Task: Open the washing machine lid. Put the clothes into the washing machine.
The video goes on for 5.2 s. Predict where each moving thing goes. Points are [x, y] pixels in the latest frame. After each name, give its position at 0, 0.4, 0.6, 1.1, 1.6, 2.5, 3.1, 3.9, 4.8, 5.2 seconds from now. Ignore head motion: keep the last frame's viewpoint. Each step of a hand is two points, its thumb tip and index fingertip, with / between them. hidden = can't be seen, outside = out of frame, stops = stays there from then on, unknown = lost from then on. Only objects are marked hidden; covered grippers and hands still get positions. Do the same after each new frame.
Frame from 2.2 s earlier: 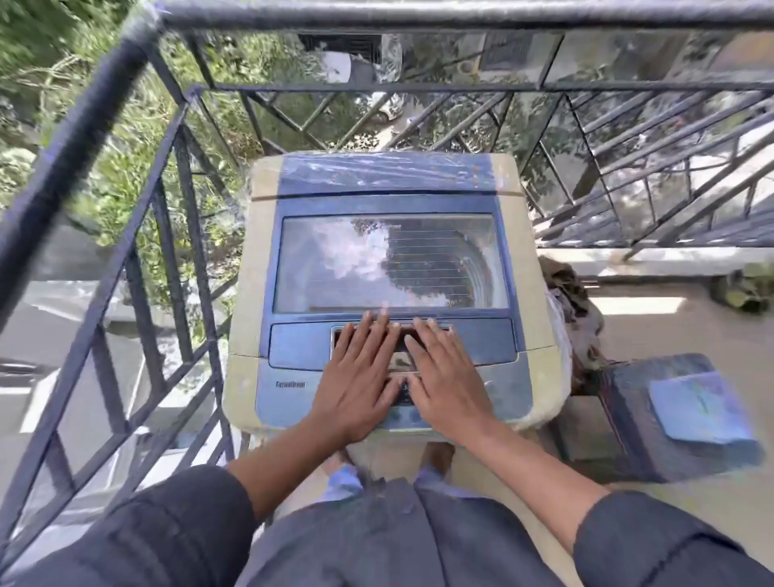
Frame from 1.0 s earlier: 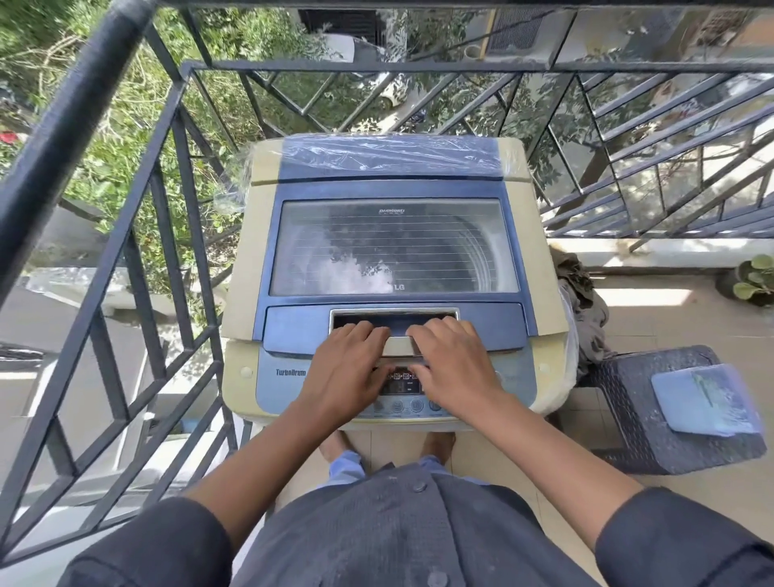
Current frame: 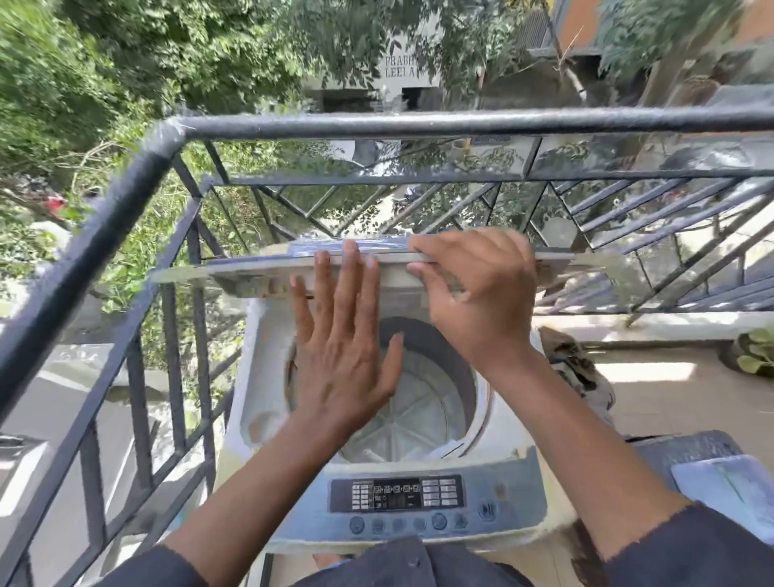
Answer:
washing machine lid with glass window: [393, 269] [388, 251] [388, 238] [389, 217] stops
left hand: [396, 326]/[357, 257] [389, 288]/[359, 221] [390, 263]/[363, 195] [384, 207]/[366, 125] [402, 200]/[368, 112] [383, 214]/[361, 116] [385, 261]/[371, 167] [529, 360]/[548, 319] [561, 357]/[545, 332] [550, 356]/[533, 333]
right hand: [416, 259]/[418, 238] [413, 277]/[410, 230] [408, 252]/[409, 205] [403, 196]/[404, 133] [409, 191]/[400, 121] [400, 206]/[397, 127] [434, 238]/[440, 159] [565, 365]/[585, 343] [560, 361]/[563, 344] [554, 351]/[543, 343]

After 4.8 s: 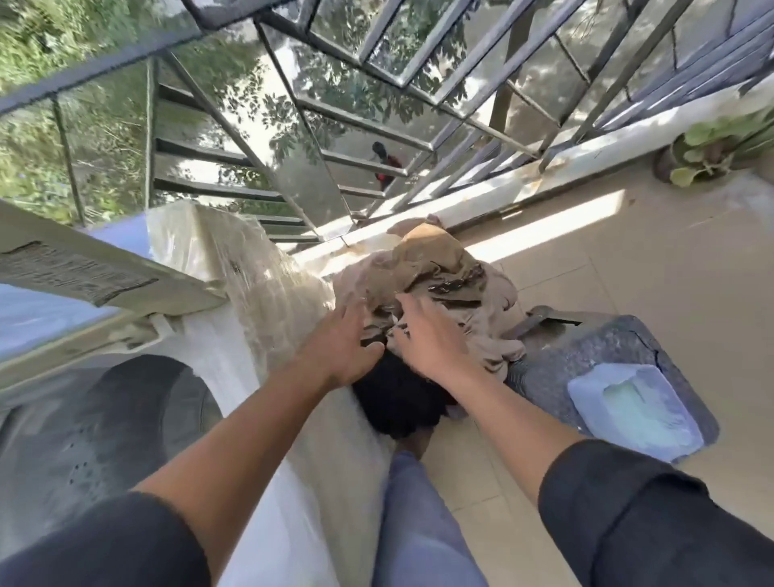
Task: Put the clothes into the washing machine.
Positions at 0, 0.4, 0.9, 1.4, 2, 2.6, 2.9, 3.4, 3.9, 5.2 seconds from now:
brown patterned garment: [417, 266] [424, 267] [379, 283] [354, 320] [177, 423] [135, 465] [193, 452] stops
black garment: [399, 393] [399, 393] [399, 393] [399, 393] [399, 393] [399, 393] [399, 393] [399, 393] [399, 393] [405, 419]
left hand: [378, 343]/[361, 298] [370, 339]/[352, 300] [376, 304]/[362, 293] [289, 370]/[305, 336] outside outside outside/[14, 539] [58, 573]/[51, 509] [315, 451]/[337, 416] [401, 423]/[353, 331]
right hand: [396, 328]/[402, 294] [400, 301]/[386, 290] [399, 280]/[379, 247] [411, 370]/[426, 283] outside/[2, 567] [21, 540]/[39, 500] [38, 544]/[48, 515] [76, 554]/[67, 538] [407, 399]/[398, 383] [389, 397]/[373, 388]

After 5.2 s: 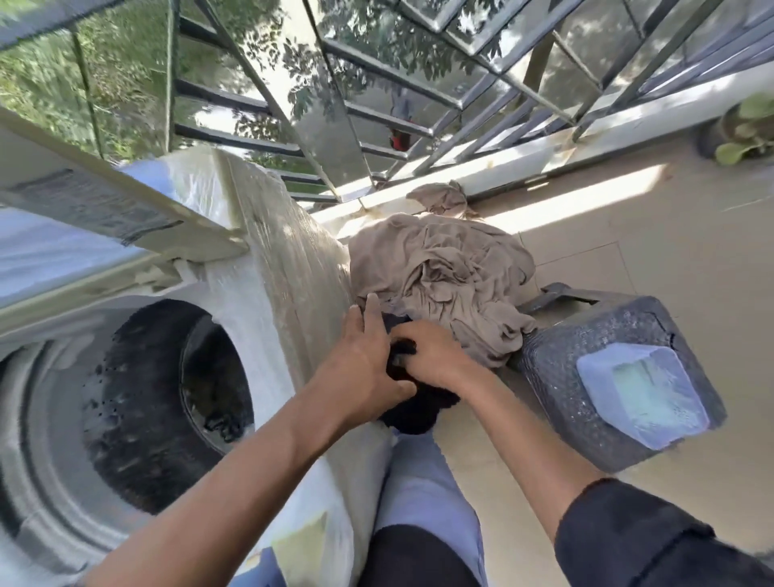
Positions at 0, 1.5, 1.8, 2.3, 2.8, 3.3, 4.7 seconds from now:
black garment: [414, 381] [177, 444] [64, 464] [10, 462] [123, 436] [117, 415] [267, 380]
left hand: [413, 383]/[370, 291] [15, 474]/[5, 446] outside/[2, 414] outside outside outside/[45, 449] [139, 501]/[158, 460]
right hand: [401, 359]/[386, 349] [233, 422]/[219, 336] outside outside [191, 368]/[195, 352] [38, 541]/[30, 433] [150, 509]/[153, 484]

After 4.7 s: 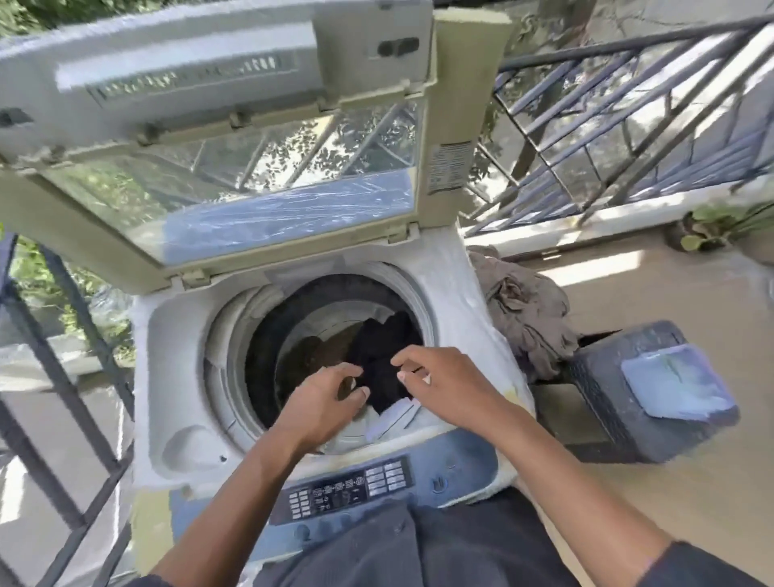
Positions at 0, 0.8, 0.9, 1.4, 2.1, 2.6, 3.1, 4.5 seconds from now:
large beige cloth: [526, 309] [521, 295] [515, 296] [511, 300] [569, 264] [575, 268] [597, 218] [525, 250]
left hand: [362, 388]/[359, 371] [537, 282]/[531, 282] [524, 298]/[517, 299] [517, 310]/[499, 314] [574, 293]/[537, 223] [575, 222]/[633, 191] [469, 289]/[454, 214] [532, 222]/[541, 183]
right hand: [399, 373]/[389, 365] [533, 329]/[537, 308] [526, 332]/[536, 305] [524, 321]/[518, 325] [587, 263]/[566, 236] [596, 287]/[607, 227] outside [624, 305]/[596, 286]

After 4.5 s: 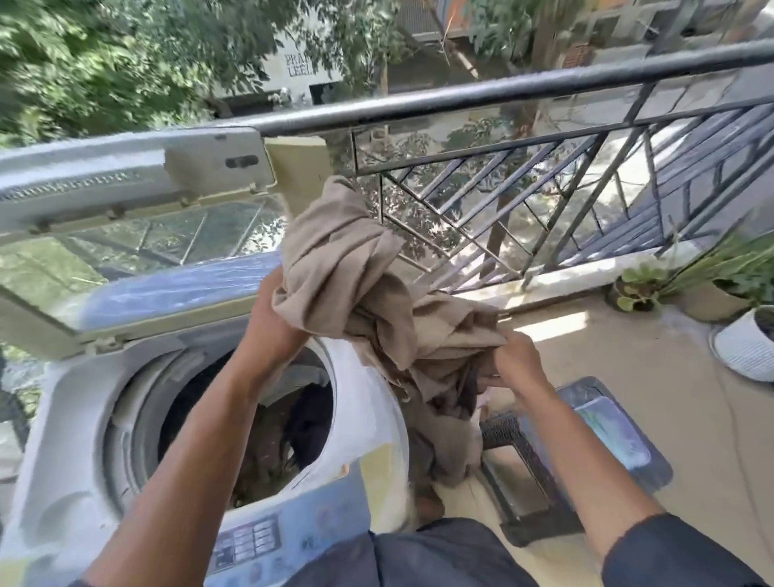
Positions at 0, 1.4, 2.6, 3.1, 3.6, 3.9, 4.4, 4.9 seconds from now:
large beige cloth: [387, 309] [375, 276] hidden [340, 265] [411, 294] [408, 276] [392, 289] [390, 259]
left hand: [339, 284]/[342, 254] [328, 260]/[325, 256] unknown
right hand: [495, 357]/[473, 341] [457, 344]/[445, 350] [466, 310]/[470, 248] [468, 342]/[452, 337] [500, 253]/[477, 254] [447, 234]/[435, 263] [480, 320]/[468, 290] [441, 368]/[441, 370]

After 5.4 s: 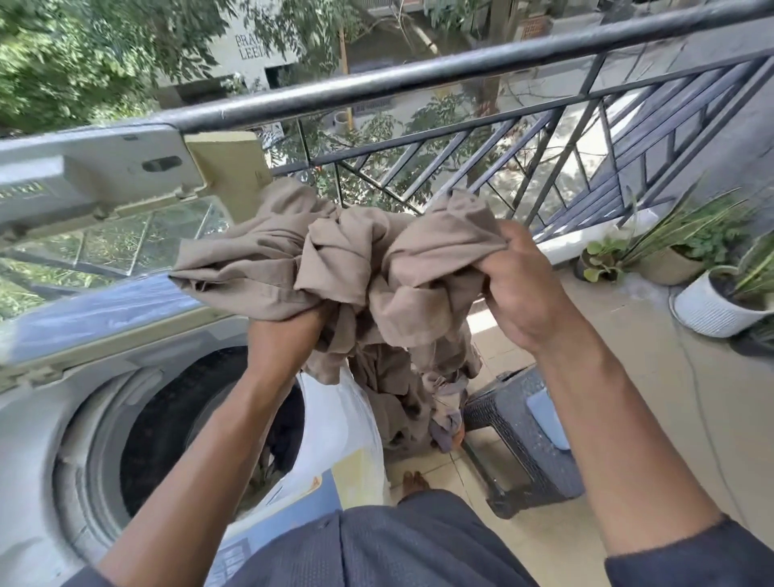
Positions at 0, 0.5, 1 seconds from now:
large beige cloth: [363, 272] [346, 277] [335, 271]
left hand: [338, 295]/[331, 277] [342, 298]/[337, 299] [307, 277]/[305, 246]
right hand: [446, 241]/[425, 234] [347, 290]/[363, 297] [426, 341]/[426, 302]

